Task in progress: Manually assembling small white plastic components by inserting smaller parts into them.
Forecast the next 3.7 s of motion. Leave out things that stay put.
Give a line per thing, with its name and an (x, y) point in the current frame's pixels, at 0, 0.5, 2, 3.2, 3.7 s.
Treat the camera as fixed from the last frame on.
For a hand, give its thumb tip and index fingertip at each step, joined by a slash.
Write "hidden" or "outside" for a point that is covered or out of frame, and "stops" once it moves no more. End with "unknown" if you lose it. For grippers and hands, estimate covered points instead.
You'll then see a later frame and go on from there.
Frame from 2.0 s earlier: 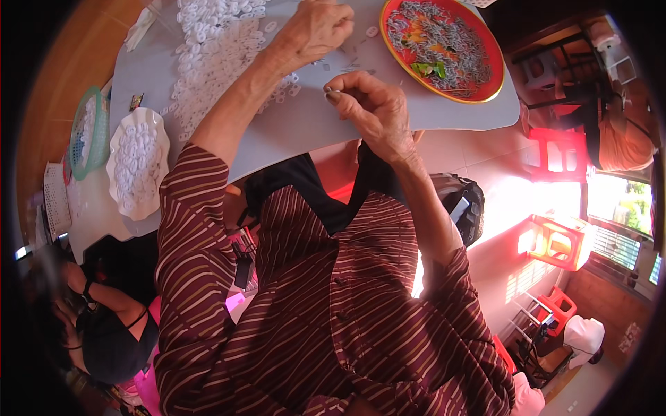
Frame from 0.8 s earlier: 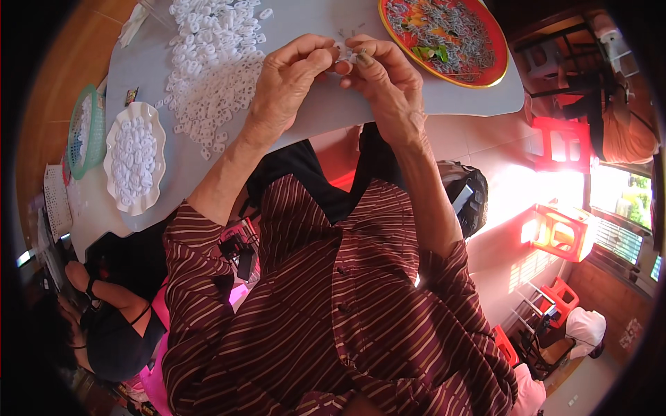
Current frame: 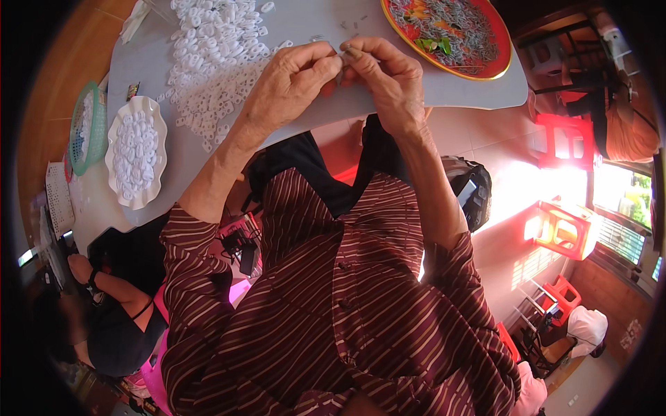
left hand: (336, 60)/(325, 74) (322, 44)/(325, 62) (323, 46)/(320, 52) (328, 47)/(323, 54) (325, 52)/(321, 58)

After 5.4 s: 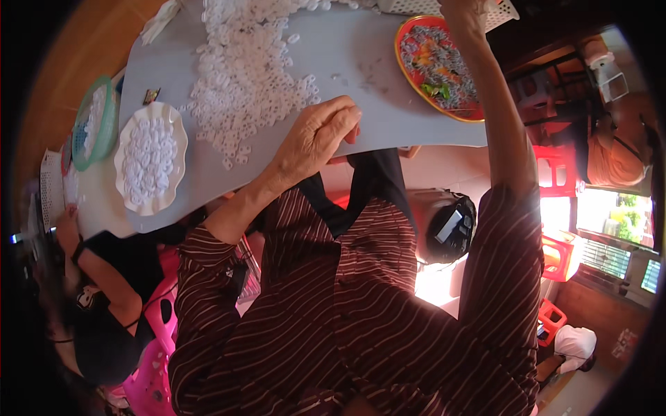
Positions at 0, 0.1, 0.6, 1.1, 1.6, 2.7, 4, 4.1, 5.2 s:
left hand: (353, 111)/(348, 129) (348, 127)/(343, 148) (344, 132)/(339, 149) (347, 131)/(343, 146) (343, 128)/(345, 141) (323, 111)/(323, 111) (332, 116)/(329, 119) (332, 116)/(329, 119) (318, 109)/(320, 110)
right hand: outside (377, 19)/(374, 19) (342, 68)/(342, 66) (313, 76)/(306, 69) (315, 80)/(309, 76) (353, 60)/(353, 55) (346, 63)/(345, 61) (346, 64)/(346, 63) (350, 98)/(351, 93)

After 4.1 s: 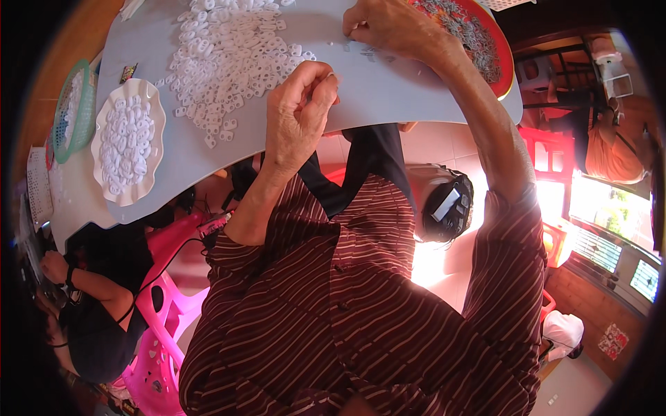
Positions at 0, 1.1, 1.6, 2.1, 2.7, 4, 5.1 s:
flat white plastic plate with holes: (333, 76) (325, 70) (308, 60) (336, 75) (347, 79) (349, 83) (356, 68)
left hand: (336, 80)/(332, 83) (320, 71)/(323, 73) (298, 64)/(309, 64) (331, 74)/(332, 77) (344, 80)/(345, 83) (348, 84)/(347, 86) (309, 67)/(310, 62)
right hand: (354, 24)/(353, 23) (356, 61)/(357, 56) (331, 66)/(330, 64) (356, 72)/(349, 67) (358, 70)/(354, 55) (351, 73)/(351, 72) (357, 67)/(354, 66)

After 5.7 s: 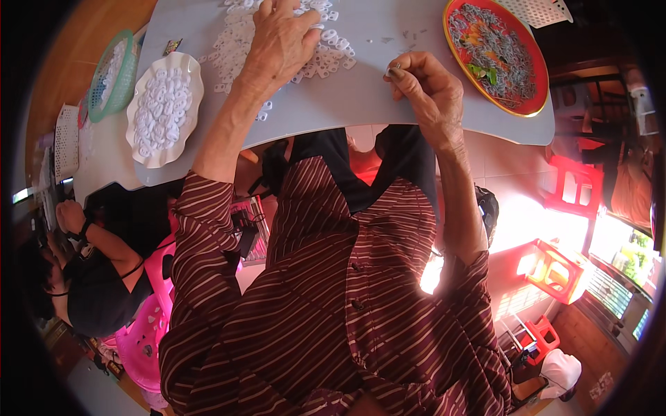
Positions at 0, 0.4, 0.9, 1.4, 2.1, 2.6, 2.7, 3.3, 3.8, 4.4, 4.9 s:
white oval plastic cap: hidden hidden (379, 47) (391, 52) (397, 57) (393, 59) (393, 60) (393, 60) (394, 61) hidden hidden
left hand: (310, 31)/(318, 17) (308, 19)/(313, 10) (375, 40)/(379, 39) (386, 45)/(387, 30) (391, 51)/(393, 43) (383, 57)/(376, 64) (384, 60)/(377, 65) (383, 57)/(377, 61) (384, 60)/(375, 67) (384, 61)/(372, 68) (382, 65)/(370, 71)
right hand: (395, 72)/(393, 71) (391, 73)/(387, 67) (393, 69)/(398, 48) (394, 71)/(399, 46) (396, 71)/(399, 50) (398, 73)/(400, 50) (398, 73)/(401, 50) (391, 73)/(396, 50) (391, 76)/(397, 51) (385, 77)/(393, 65) (385, 77)/(393, 69)

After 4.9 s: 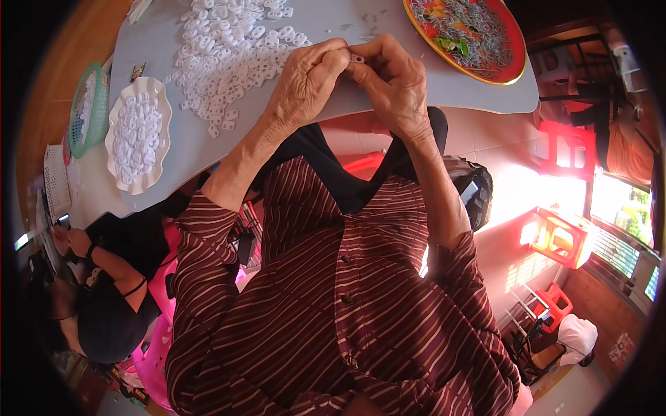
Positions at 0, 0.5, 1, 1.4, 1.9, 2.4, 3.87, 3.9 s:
flat white plastic plate with holes: hidden hidden hidden hidden (304, 39) (323, 43) (333, 56) (334, 57)
left hand: (344, 54)/(334, 62) (337, 50)/(335, 63) (326, 53)/(335, 79) (338, 58)/(338, 79) (289, 33)/(313, 48) (309, 36)/(323, 40) (333, 57)/(336, 63) (332, 57)/(336, 63)
right hand: (350, 66)/(358, 56) (367, 48)/(360, 38) outside (304, 13)/(300, 7) (318, 32)/(317, 29) (332, 36)/(330, 36) outside outside

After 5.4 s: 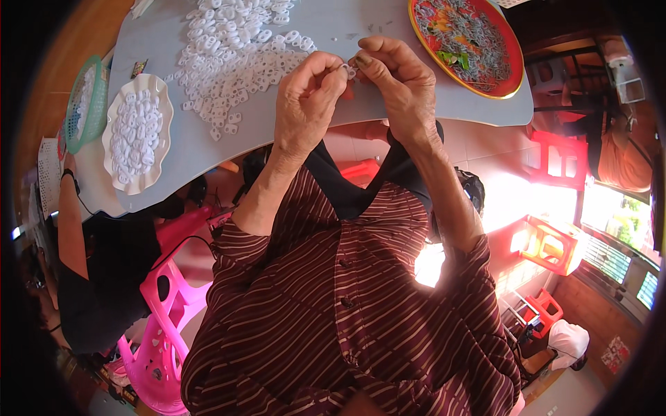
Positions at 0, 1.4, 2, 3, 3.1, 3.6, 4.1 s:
left hand: (342, 72)/(343, 73) (350, 76)/(349, 76) (348, 72)/(348, 73) (347, 71)/(349, 69) (342, 69)/(345, 67) (291, 34)/(295, 24) (281, 24)/(285, 17)
right hand: (363, 60)/(361, 45) (356, 66)/(360, 71) (358, 68)/(358, 70) (361, 61)/(361, 69) (362, 60)/(359, 67) (360, 57)/(357, 60) (356, 62)/(354, 65)

